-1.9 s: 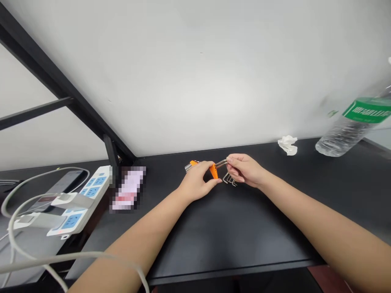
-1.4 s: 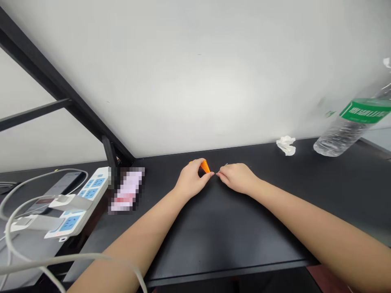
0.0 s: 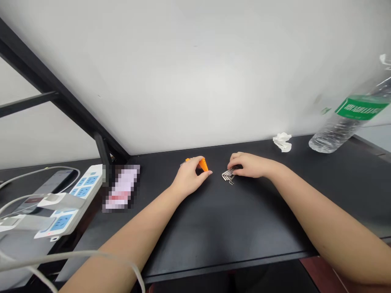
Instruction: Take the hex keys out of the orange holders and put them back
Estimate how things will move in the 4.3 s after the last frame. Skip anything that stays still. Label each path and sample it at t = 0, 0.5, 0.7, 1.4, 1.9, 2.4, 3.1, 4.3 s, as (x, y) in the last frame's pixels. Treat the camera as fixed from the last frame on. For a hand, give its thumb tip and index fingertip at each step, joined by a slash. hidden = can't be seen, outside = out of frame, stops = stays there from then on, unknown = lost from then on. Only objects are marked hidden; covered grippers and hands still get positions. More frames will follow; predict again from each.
orange hex key holder: (203, 164) (204, 165) (204, 165) (205, 166) (206, 167) (206, 167) (208, 168) (212, 172)
large silver hex key: hidden hidden hidden hidden hidden hidden (231, 162) (219, 155)
left hand: (210, 172)/(206, 162) (211, 172)/(207, 163) (211, 173)/(207, 163) (211, 174)/(208, 163) (211, 174)/(209, 163) (211, 174)/(209, 163) (213, 176)/(211, 164) (220, 180)/(217, 168)
right hand: (235, 173)/(229, 173) (228, 174)/(227, 175) (231, 177)/(228, 178) (231, 173)/(231, 172) (234, 171)/(233, 175) (236, 176)/(238, 180) (242, 167)/(240, 166) (212, 169)/(212, 165)

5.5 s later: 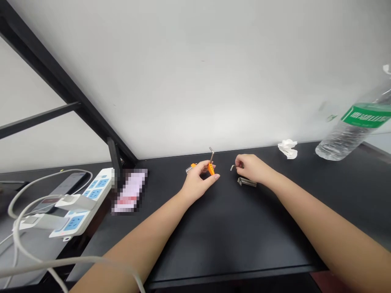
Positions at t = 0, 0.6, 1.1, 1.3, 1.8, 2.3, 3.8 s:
orange hex key holder: (211, 169) (215, 175) stops
large silver hex key: (212, 156) (219, 161) (220, 162) (222, 162) (222, 162) (217, 164) hidden
medium silver hex key: (234, 166) (222, 166) (223, 167) (223, 168) (223, 167) (220, 165) hidden
left hand: (218, 176)/(213, 164) (223, 182)/(218, 171) (222, 183)/(218, 171) (224, 185)/(219, 172) (223, 183)/(220, 170) (220, 180)/(217, 167) (220, 179)/(220, 165)
right hand: (238, 169)/(237, 168) (225, 164)/(227, 163) (224, 164)/(227, 166) (223, 165)/(227, 166) (223, 165)/(221, 160) (223, 164)/(225, 174) (247, 175)/(244, 176)

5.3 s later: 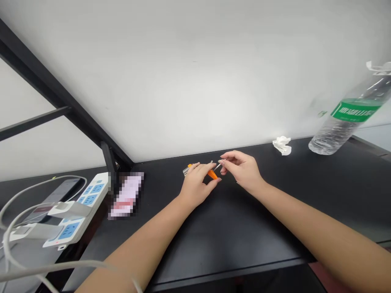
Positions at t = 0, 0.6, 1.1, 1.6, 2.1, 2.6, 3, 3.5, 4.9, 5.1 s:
left hand: (218, 178)/(217, 166) (217, 178)/(215, 161) (216, 179)/(213, 161) (216, 176)/(215, 168) (216, 177)/(209, 160) (216, 177)/(212, 161) (213, 174)/(211, 161) (211, 172)/(212, 165) (217, 178)/(210, 159) (217, 178)/(210, 159)
right hand: (220, 161)/(221, 159) (219, 165)/(217, 168) (214, 169)/(218, 171) (248, 179)/(247, 180) (222, 165)/(218, 155) (216, 167)/(212, 162) (230, 167)/(223, 167) (249, 181)/(249, 183) (216, 166)/(217, 160) (216, 166)/(217, 161)

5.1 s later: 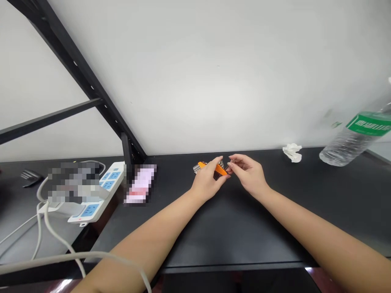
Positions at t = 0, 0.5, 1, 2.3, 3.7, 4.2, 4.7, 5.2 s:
thin silver hex key: hidden hidden hidden (251, 193) (251, 193) (235, 183) (231, 171) (231, 171)
left hand: (227, 176)/(222, 157) (224, 174)/(220, 156) (223, 172)/(223, 160) (226, 175)/(224, 158) (221, 170)/(222, 161) (222, 171)/(222, 163) (226, 177)/(222, 158) (226, 177)/(221, 158)
right hand: (229, 164)/(229, 160) (227, 168)/(221, 164) (240, 171)/(234, 170) (231, 166)/(231, 162) (241, 181)/(234, 180) (241, 186)/(241, 187) (231, 166)/(229, 164) (232, 166)/(229, 163)

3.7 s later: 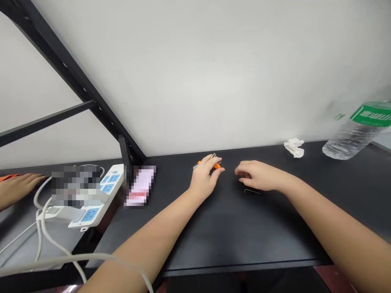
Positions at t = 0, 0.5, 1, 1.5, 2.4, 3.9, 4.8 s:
orange hex key holder: (218, 166) (218, 167) (221, 169) (220, 169) (230, 164) (236, 156) (236, 156)
orange hex key holder: (199, 163) (199, 163) (199, 163) (199, 163) hidden (221, 178) (217, 176)
bunch of silver hex keys: hidden hidden hidden hidden (232, 172) (236, 160) (236, 160)
bunch of silver hex keys: (195, 167) (195, 167) (195, 167) (195, 167) hidden (214, 178) (227, 174)
thin silver hex key: (252, 191) (235, 182) (231, 170) (231, 170) hidden hidden hidden
left hand: (221, 169)/(221, 160) (222, 170)/(222, 162) (227, 175)/(221, 157) (227, 175)/(220, 157) (221, 171)/(218, 156) (224, 185)/(223, 171) (215, 181)/(218, 173)
right hand: (242, 180)/(235, 178) (242, 184)/(242, 186) (231, 165)/(229, 163) (232, 164)/(228, 161) (233, 164)/(231, 157) (224, 178)/(220, 179) (233, 171)/(235, 174)

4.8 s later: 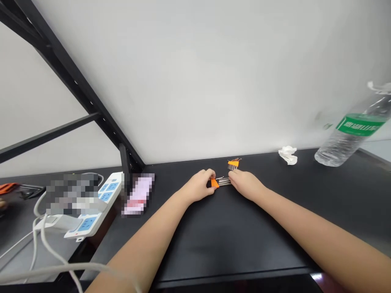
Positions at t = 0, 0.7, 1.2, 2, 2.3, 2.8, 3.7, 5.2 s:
bunch of silver hex keys: (225, 181) (227, 180) (228, 182) (228, 187) stops
thin silver hex key: hidden (218, 173) (218, 173) (218, 172) (220, 175) (223, 174) (229, 173) hidden
left hand: (213, 188)/(216, 180) (211, 183)/(214, 175) (212, 183)/(214, 175) (211, 182)/(213, 169) (212, 185)/(214, 170) (215, 186)/(218, 169) (213, 184)/(217, 175) (212, 183)/(214, 172)
right hand: (231, 178)/(233, 181) (232, 175)/(227, 175) (234, 178)/(233, 179) (235, 188)/(238, 186) (226, 179)/(228, 179) (224, 178)/(219, 178) (238, 177)/(236, 180) (237, 191)/(236, 193)

